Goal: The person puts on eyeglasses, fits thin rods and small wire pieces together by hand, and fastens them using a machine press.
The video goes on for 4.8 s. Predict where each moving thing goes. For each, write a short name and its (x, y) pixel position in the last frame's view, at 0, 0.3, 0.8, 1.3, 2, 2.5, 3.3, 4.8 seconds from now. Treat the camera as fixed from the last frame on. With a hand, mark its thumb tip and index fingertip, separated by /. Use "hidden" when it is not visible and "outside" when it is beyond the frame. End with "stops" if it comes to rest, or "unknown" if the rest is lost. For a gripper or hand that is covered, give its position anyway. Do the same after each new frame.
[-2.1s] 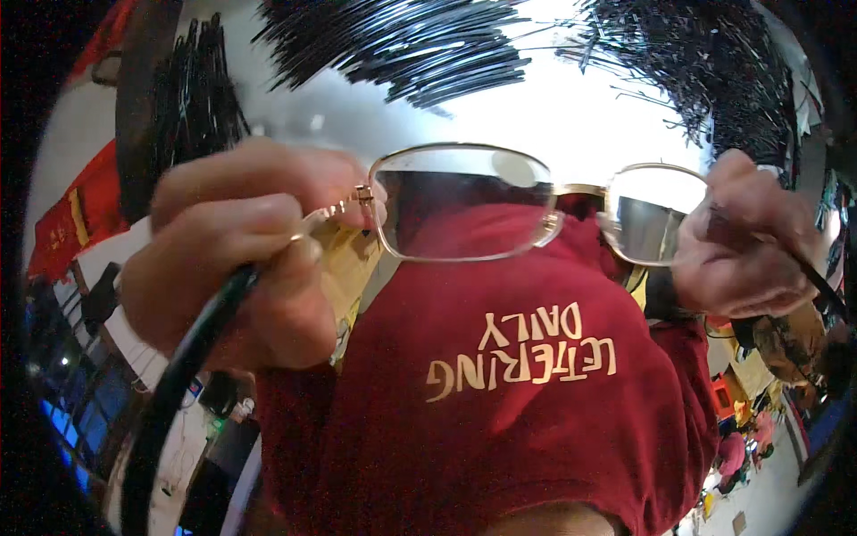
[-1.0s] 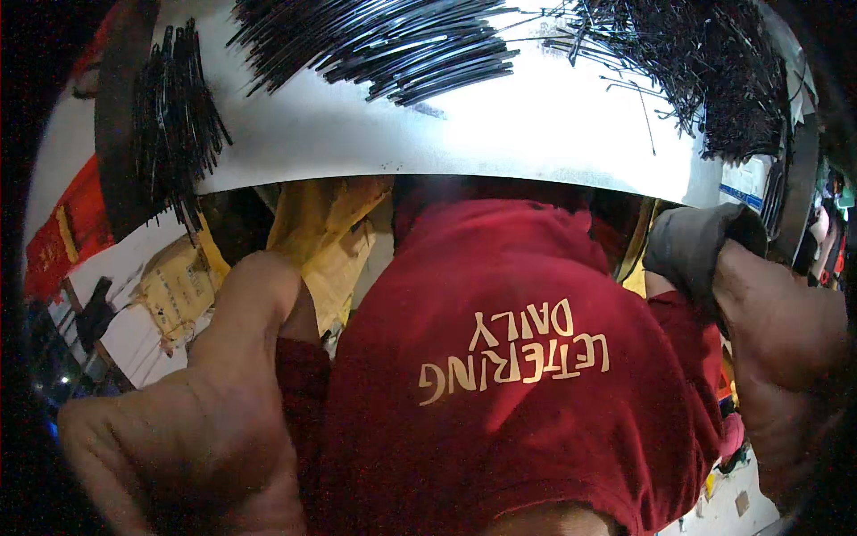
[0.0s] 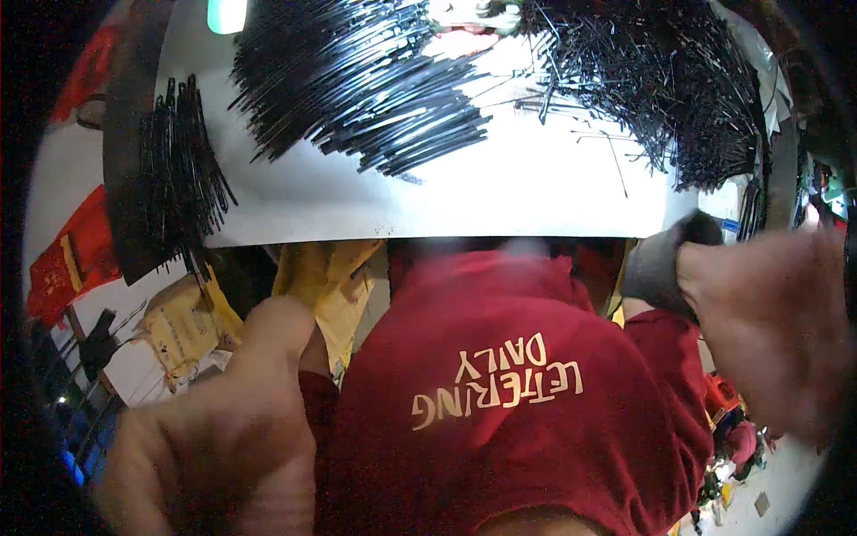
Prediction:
black channel rod: hidden hidden hidden hidden (446, 156) (443, 166) (455, 21) hidden
right hand: (701, 170)/(708, 123) (531, 121)/(521, 101) (548, 147)/(545, 118) (545, 100)/(544, 91) (539, 142)/(532, 127) (539, 137)/(534, 121) (491, 66)/(483, 45) (500, 32)/(477, 23)

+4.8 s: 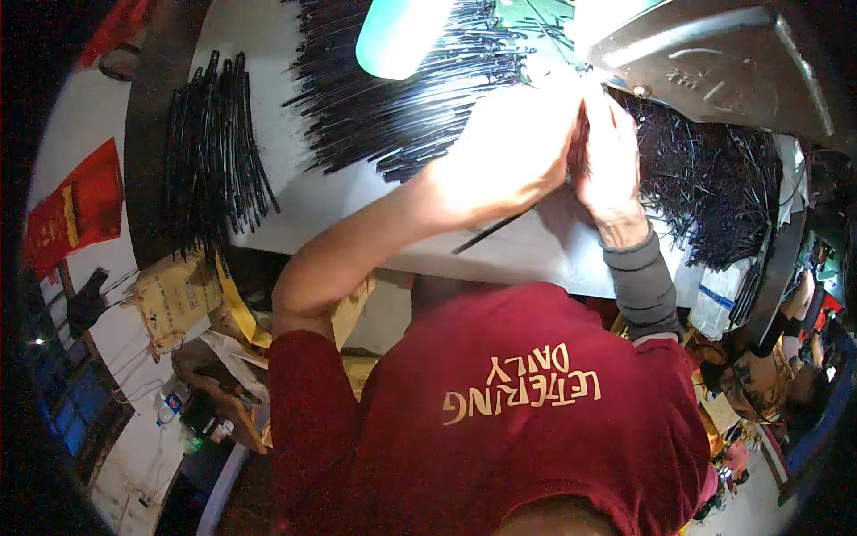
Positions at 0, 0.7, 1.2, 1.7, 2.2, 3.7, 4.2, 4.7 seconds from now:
black channel rod: hidden hidden hidden hidden hidden (495, 131) (517, 127) (562, 71)
short black strut: hidden (578, 256) (573, 129) (589, 135) (598, 124) (544, 120) (550, 126) (626, 114)
left hand: (550, 142)/(565, 116) (476, 47)/(492, 31) (539, 108)/(553, 78) (546, 103)/(560, 76) (554, 104)/(574, 81) (513, 133)/(506, 155) (514, 145)/(510, 151) (525, 66)/(543, 70)
right hand: (585, 108)/(564, 90) (592, 254)/(591, 245) (553, 147)/(556, 144) (571, 129)/(563, 121) (583, 116)/(572, 111) (562, 124)/(555, 90) (551, 132)/(546, 101) (669, 125)/(644, 106)

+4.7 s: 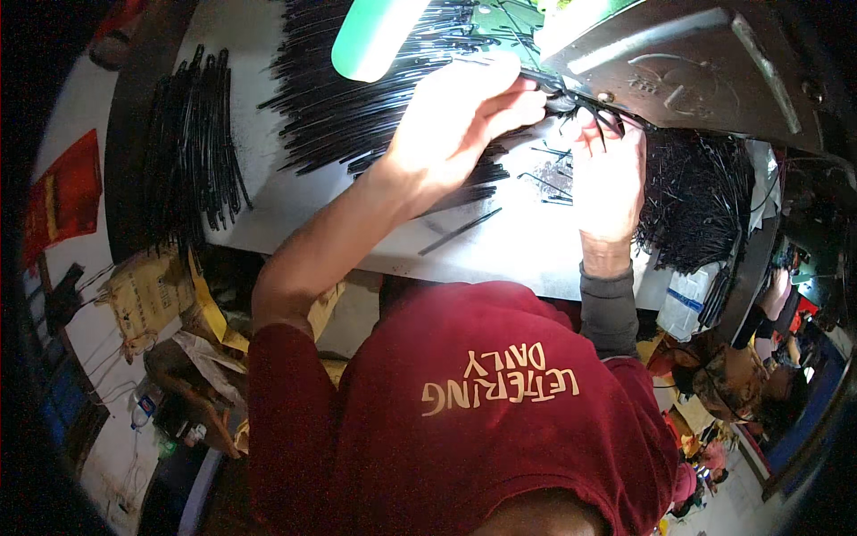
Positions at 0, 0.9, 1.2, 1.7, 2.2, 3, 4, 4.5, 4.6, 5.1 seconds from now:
black channel rod: (533, 78) (533, 68) (527, 67) (551, 84) (575, 188) (552, 121) (536, 108) (528, 103) stops
short black strut: (596, 121) (595, 105) (595, 105) (599, 159) (600, 217) hidden (586, 144) stops
left hand: (497, 73)/(514, 76) (508, 56)/(511, 69) (495, 68)/(498, 77) (475, 73)/(492, 67) (549, 142)/(554, 132) (479, 100)/(499, 104) (468, 89)/(486, 88) (468, 84)/(481, 91) (465, 87)/(478, 90) (458, 81)/(485, 92)
right hand: (637, 132)/(614, 113) (623, 126)/(608, 102) (619, 126)/(605, 101) (619, 133)/(596, 108) (713, 176)/(720, 166) (553, 231)/(563, 220) (586, 157)/(579, 145) (584, 156)/(576, 145) (582, 159)/(578, 147) (568, 155)/(574, 146)

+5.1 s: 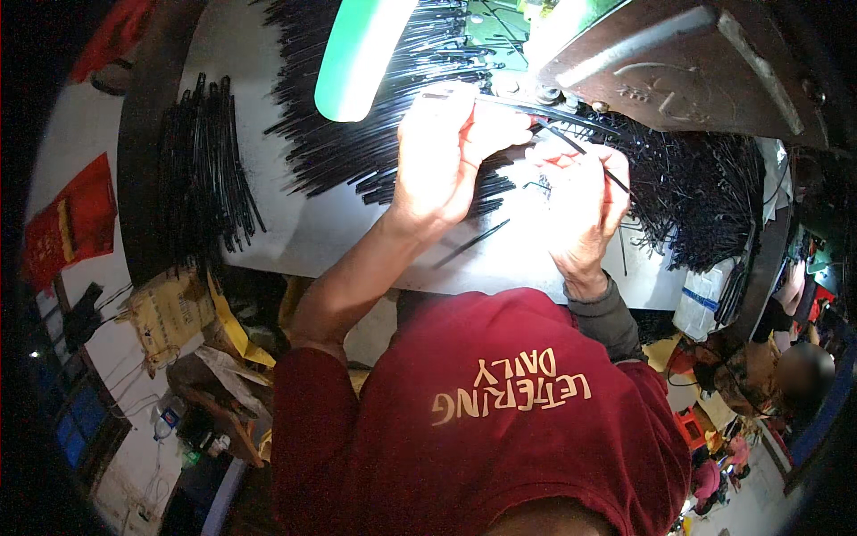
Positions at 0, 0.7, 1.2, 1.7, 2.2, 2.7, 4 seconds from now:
black channel rod: (525, 107) (525, 108) (522, 110) (529, 106) (532, 79) (536, 80) (476, 196)
left hand: (455, 98)/(482, 107) (457, 99)/(483, 107) (458, 100)/(483, 109) (478, 104)/(488, 95) (494, 76)/(498, 69) (497, 77)/(501, 76) (390, 186)/(406, 184)
right hand: (572, 163)/(577, 153) (569, 164)/(578, 143) (585, 161)/(577, 149) (590, 154)/(586, 140) (588, 135)/(586, 117) (605, 125)/(587, 115) (521, 216)/(506, 208)

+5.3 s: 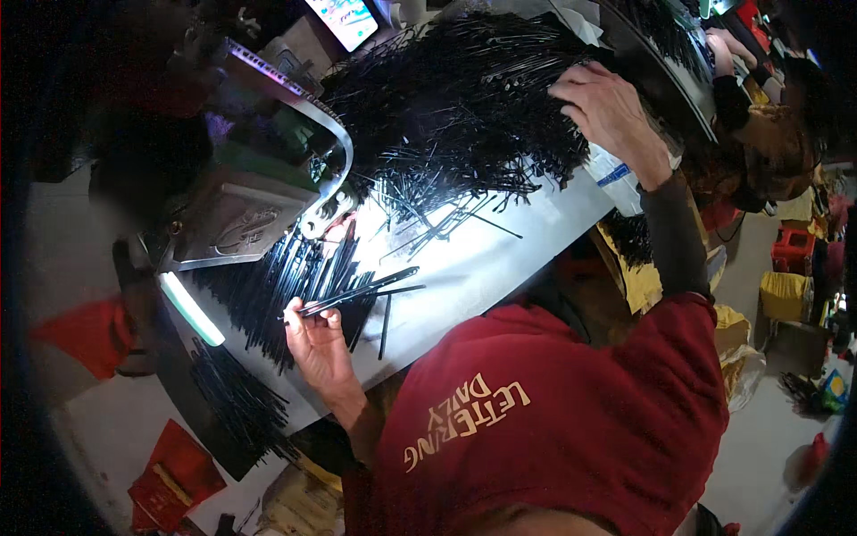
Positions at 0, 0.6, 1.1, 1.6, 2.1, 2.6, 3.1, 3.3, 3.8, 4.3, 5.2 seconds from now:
black channel rod: (354, 293) (364, 311) (353, 293) (350, 296) (346, 292) (340, 291) (352, 280) (347, 276) (351, 270) (348, 277) (263, 387)
thin black wire rod: hidden hidden (425, 256) (417, 259) (416, 260) (421, 248) (400, 287) (392, 283) (394, 276) (389, 303) hidden
left hand: (282, 317)/(294, 304) (300, 280)/(312, 270) (338, 235)/(343, 225) (333, 230)/(327, 212) (329, 222)/(321, 206) (327, 223)/(319, 204) (332, 221)/(323, 214) (328, 213)/(321, 210) (333, 209)/(326, 204) (328, 208)/(337, 211) (395, 323)/(387, 323)
right hand: (566, 95)/(564, 88) (455, 159)/(432, 150) (354, 221)/(350, 221) (349, 212)/(345, 213) (348, 204)/(342, 211) (351, 194)/(351, 208) (364, 250)/(377, 267) (357, 246)/(369, 263) (371, 248)/(374, 254) (368, 289)/(378, 305) (442, 222)/(447, 219)

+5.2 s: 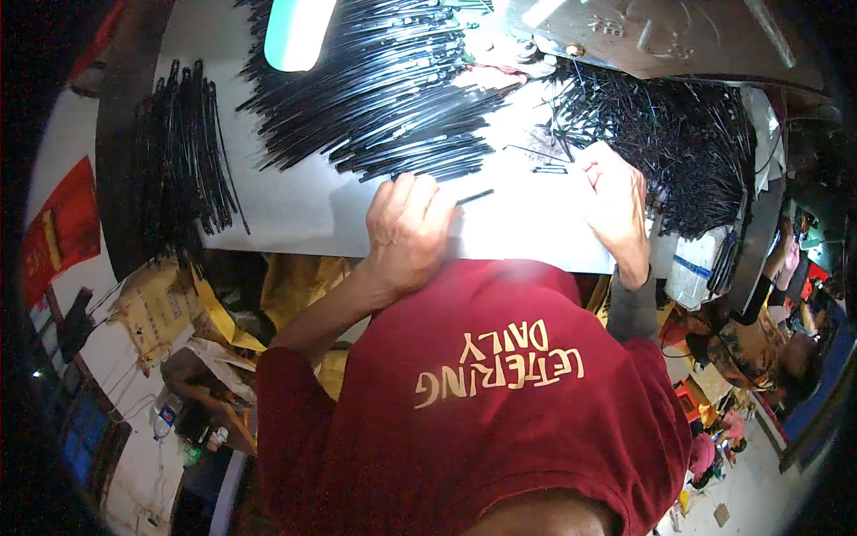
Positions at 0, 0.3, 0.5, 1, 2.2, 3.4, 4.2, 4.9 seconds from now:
black channel rod: (455, 204) (466, 187) (474, 175) (496, 141) (484, 170) (478, 207) (457, 211) (452, 208)
left hand: (454, 211)/(450, 205) (452, 217)/(449, 209) (455, 219)/(468, 209) (521, 145)/(529, 118) (497, 177)/(487, 184) (490, 208)/(498, 194) (473, 212)/(469, 212) (472, 209)/(471, 208)
right hand: (578, 168)/(585, 171) (582, 175)/(589, 176) (586, 178)/(585, 170) (573, 185)/(567, 167) (568, 156)/(561, 153) (529, 198)/(535, 154) (539, 213)/(518, 191) (571, 149)/(569, 144)

